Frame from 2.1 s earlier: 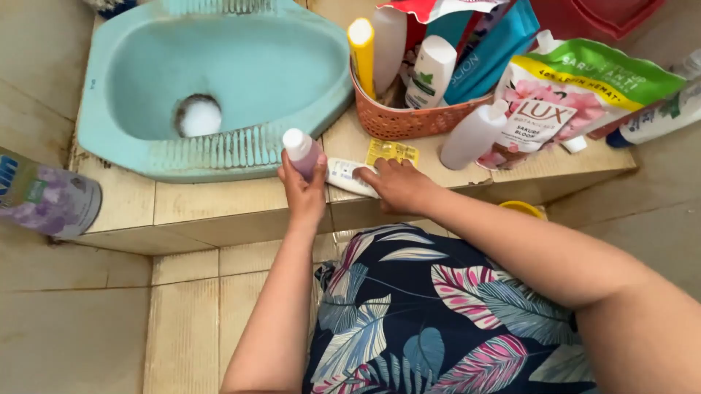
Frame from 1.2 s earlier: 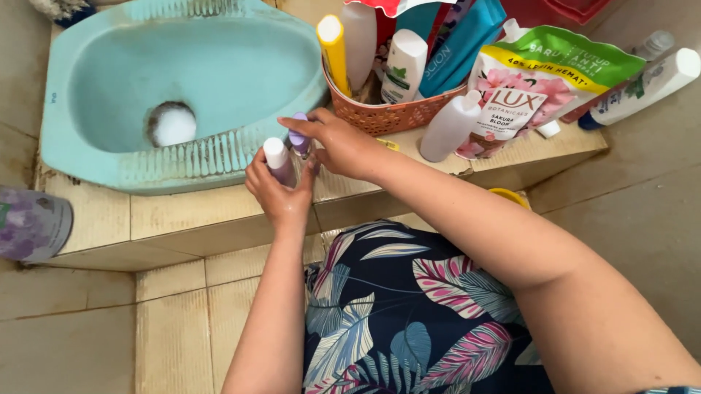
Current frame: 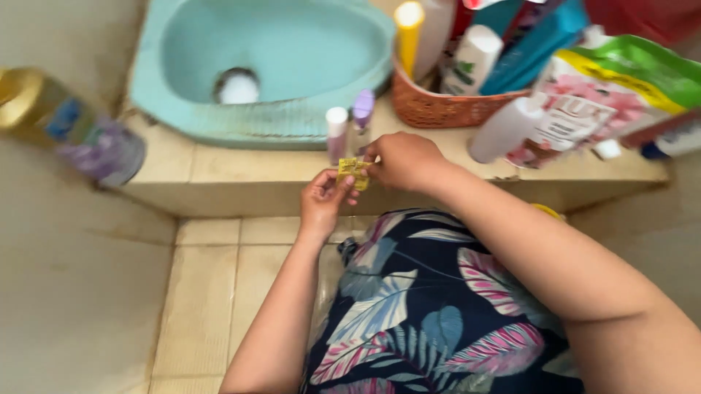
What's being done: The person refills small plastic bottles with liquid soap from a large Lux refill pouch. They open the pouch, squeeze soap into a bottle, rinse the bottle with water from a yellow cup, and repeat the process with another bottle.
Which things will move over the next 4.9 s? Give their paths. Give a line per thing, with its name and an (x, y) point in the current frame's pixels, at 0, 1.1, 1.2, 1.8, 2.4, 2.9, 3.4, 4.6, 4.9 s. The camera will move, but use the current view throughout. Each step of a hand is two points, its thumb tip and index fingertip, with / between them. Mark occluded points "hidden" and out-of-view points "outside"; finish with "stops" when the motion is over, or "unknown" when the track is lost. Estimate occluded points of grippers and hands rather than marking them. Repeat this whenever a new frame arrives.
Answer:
yellow shampoo sachet: (353, 173) (273, 167) stops
Lux soap refill pouch: (586, 107) (586, 107) (586, 107) (587, 106) outside outside outside (659, 141) (651, 138)
left hand: (352, 179)/(349, 176) (400, 78)/(409, 73) (541, 48)/(553, 38) (562, 90)/(589, 81) outside outside outside/(682, 142) (669, 102)/(627, 105) (660, 89)/(606, 103)
right hand: (368, 169)/(372, 171) (597, 79)/(636, 68) outside (614, 101)/(597, 127) outside outside outside (676, 124)/(673, 143) (667, 116)/(671, 143)

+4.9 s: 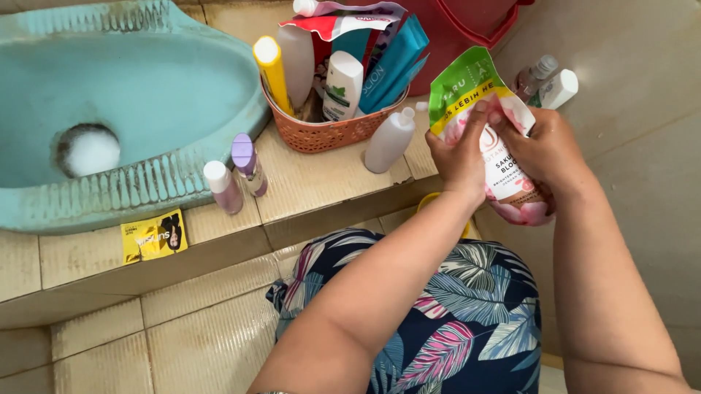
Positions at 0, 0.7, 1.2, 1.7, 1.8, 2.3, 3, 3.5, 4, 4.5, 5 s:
Lux soap refill pouch: (491, 134) (484, 129) (483, 129) (482, 127) (481, 126) (479, 126) (477, 124) (477, 123) (475, 122) stops
left hand: (481, 106)/(451, 115) (473, 100)/(447, 105) (471, 101)/(446, 104) (471, 99)/(449, 102) (472, 98)/(449, 103) (471, 99)/(448, 104) (469, 98)/(450, 102) (471, 94)/(466, 91) (468, 96)/(466, 87) (464, 94)/(463, 86) (463, 93)/(463, 84)
right hand: (494, 119)/(503, 139) (487, 111)/(504, 134) (489, 113)/(507, 135) (488, 110)/(502, 132) (488, 110)/(505, 132) (487, 111)/(499, 132) (487, 108)/(502, 131) (483, 108)/(502, 135) (479, 104)/(500, 134) (476, 103)/(493, 131) (473, 103)/(491, 130)

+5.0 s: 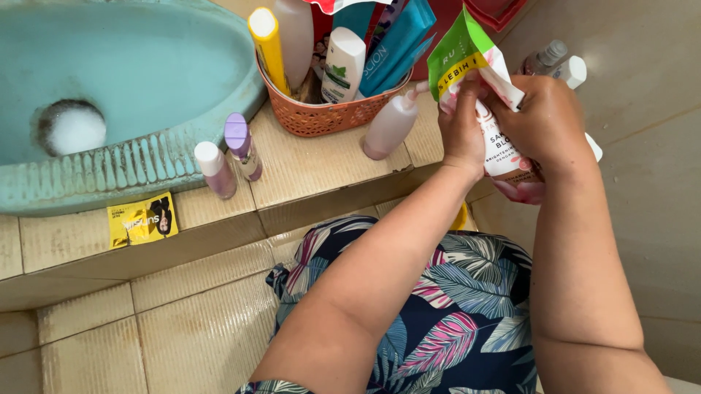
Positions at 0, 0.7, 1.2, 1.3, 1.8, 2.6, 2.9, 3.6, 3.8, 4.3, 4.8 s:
left hand: (472, 76)/(472, 66) (469, 75)/(472, 68) (470, 77)/(474, 70) (472, 77)/(476, 70) (469, 74)/(476, 68) (464, 75)/(473, 73) (463, 75)/(472, 73) (458, 76)/(472, 76) (457, 74)/(471, 76) (453, 73)/(469, 75) (449, 74)/(467, 77)
right hand: (482, 87)/(500, 116) (480, 90)/(498, 117) (481, 92)/(494, 116) (484, 100)/(491, 106) (483, 99)/(489, 109) (477, 99)/(484, 109) (474, 100)/(482, 107) (474, 103)/(477, 110) stops

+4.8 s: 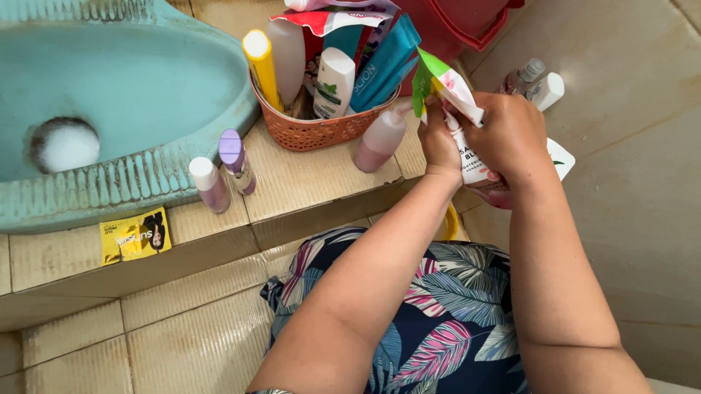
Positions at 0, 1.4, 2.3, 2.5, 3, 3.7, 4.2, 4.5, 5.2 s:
Lux soap refill pouch: (455, 120) (467, 126) (471, 125) (478, 124) (476, 115) stops
left hand: (434, 91)/(452, 94) (428, 98)/(442, 104) (445, 92)/(451, 96) (450, 93)/(454, 95) (486, 88)/(443, 92) (485, 91)/(445, 95) (481, 91)/(451, 93) (479, 91)/(454, 91) (483, 79)/(450, 82)
right hand: (460, 117)/(461, 120) (471, 195)/(507, 103) (459, 187)/(473, 164) (468, 185)/(483, 167) (491, 159)/(490, 152) (492, 162)/(489, 156) (490, 166)/(489, 158) (493, 169)/(489, 160) (455, 133)/(490, 125)

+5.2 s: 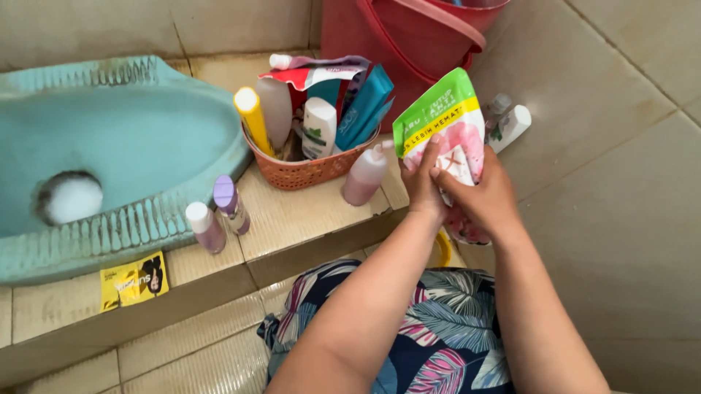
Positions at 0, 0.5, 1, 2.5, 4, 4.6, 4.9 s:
right hand: (427, 168)/(460, 158) (436, 150)/(453, 153) (438, 146)/(448, 154) (441, 145)/(443, 153) (446, 148)/(450, 167) (447, 148)/(446, 158) (450, 150)/(449, 153)

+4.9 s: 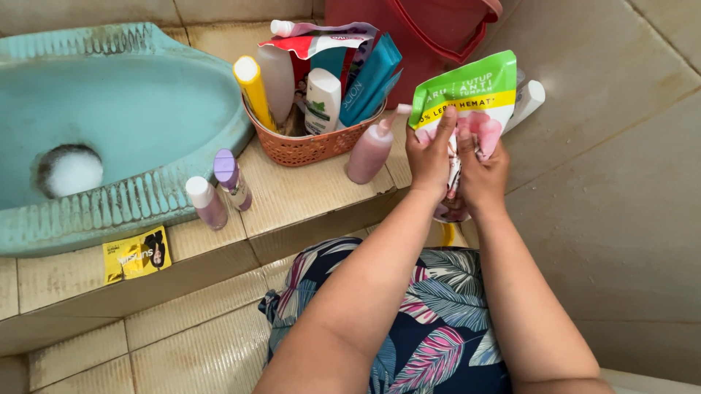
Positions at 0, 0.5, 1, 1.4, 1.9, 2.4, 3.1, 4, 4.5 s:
Lux soap refill pouch: (462, 128) (468, 132) (457, 101) (433, 83) (426, 98) (444, 98) (466, 128) (461, 131) (494, 133)
right hand: (462, 127)/(460, 131) (472, 118)/(462, 127) (464, 93)/(459, 98) (438, 78)/(440, 79) (426, 94)/(428, 97) (453, 93)/(449, 91) (454, 139)/(460, 132) (449, 133)/(453, 136) (495, 123)/(498, 130)

